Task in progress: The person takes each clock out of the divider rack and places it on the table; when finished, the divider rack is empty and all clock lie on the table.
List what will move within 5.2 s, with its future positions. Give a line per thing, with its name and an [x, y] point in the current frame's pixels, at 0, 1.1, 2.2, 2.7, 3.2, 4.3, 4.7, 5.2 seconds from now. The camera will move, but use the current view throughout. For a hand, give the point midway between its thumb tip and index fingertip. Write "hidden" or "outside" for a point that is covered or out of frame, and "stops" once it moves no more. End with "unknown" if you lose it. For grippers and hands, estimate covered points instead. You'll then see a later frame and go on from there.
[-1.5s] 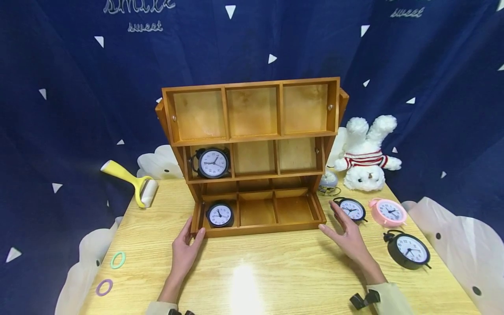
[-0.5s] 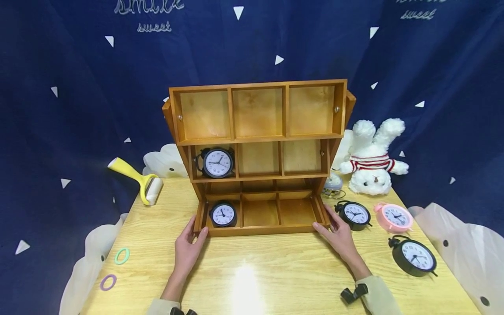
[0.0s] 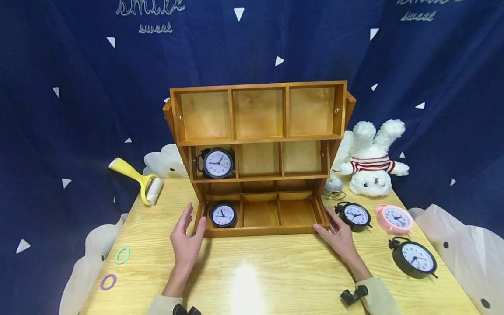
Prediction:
black twin-bell alarm clock: [217, 164] [217, 162] [218, 163] [217, 162] [212, 166] [161, 185] [162, 190] [176, 194]
left hand: [200, 211] [218, 165] [222, 164] [220, 162] [215, 166] [165, 185] [165, 191] [179, 195]

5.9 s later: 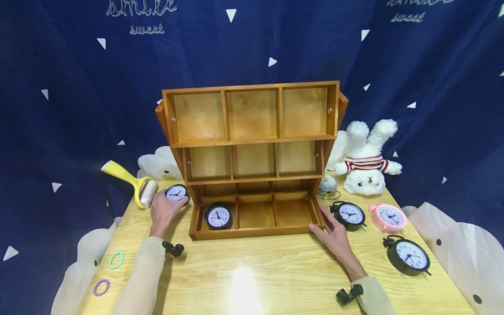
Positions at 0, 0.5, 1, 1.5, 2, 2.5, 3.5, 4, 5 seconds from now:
small round black clock: [218, 217] [218, 217] [218, 217] [218, 217] [218, 217] [219, 216] [221, 215] [220, 215] [205, 213]
left hand: [180, 195] [177, 193] [182, 195] [196, 205] [216, 213] [220, 216] [224, 221] [224, 217] [208, 213]

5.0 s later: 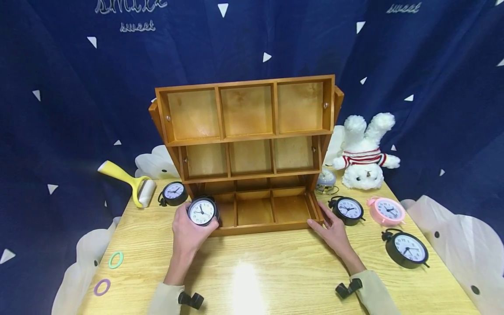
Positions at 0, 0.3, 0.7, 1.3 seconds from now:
small round black clock: [202, 212] [189, 215] [170, 218] [161, 225]
left hand: [206, 211] [192, 215] [173, 219] [165, 224]

